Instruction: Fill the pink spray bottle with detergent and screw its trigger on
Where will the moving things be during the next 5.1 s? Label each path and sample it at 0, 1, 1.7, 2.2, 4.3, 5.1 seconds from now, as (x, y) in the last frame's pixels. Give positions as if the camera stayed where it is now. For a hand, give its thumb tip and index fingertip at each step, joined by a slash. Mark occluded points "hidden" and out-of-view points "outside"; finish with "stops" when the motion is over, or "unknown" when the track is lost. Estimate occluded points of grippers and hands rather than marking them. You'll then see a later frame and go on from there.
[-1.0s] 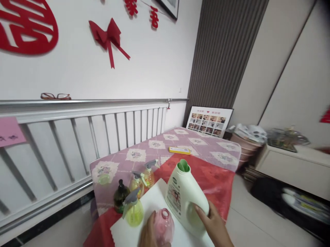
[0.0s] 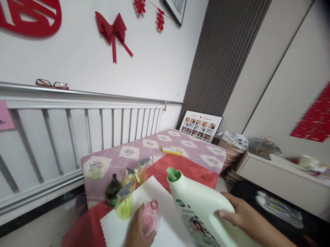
pale green detergent jug: (204, 216) (206, 222) (208, 221) (208, 220) (210, 221) (212, 223)
right hand: (215, 209)/(210, 205) (202, 212)/(203, 211) (199, 209)/(199, 203) (199, 208)/(202, 204) stops

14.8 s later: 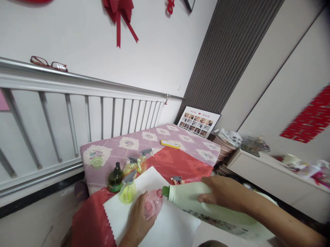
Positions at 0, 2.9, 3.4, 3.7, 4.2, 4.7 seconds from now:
pale green detergent jug: (216, 211) (166, 180) stops
pink spray bottle: (153, 204) hidden hidden hidden (152, 228) (152, 228)
gray and pink spray trigger: (177, 179) (194, 175) (237, 211) (265, 236) (200, 209) (173, 215)
right hand: (202, 197)/(204, 192) (191, 177)/(188, 181) (228, 213)/(214, 210) (227, 220)/(214, 208) (181, 206)/(179, 196) (161, 220)/(164, 223)

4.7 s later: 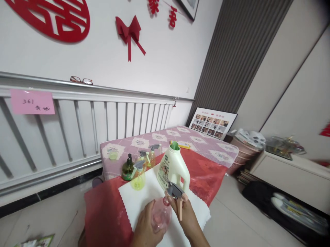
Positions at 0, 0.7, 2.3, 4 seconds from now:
gray and pink spray trigger: (176, 193) (173, 197) (163, 197) (163, 198)
right hand: (165, 196)/(170, 202) (165, 202)/(161, 194) (161, 205)/(164, 201) (164, 207)/(159, 201)

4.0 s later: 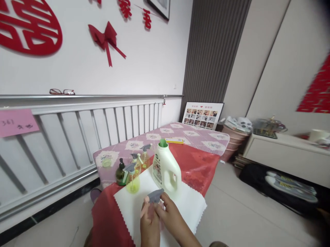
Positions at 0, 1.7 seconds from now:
right hand: (156, 204)/(151, 200) (153, 201)/(153, 192)

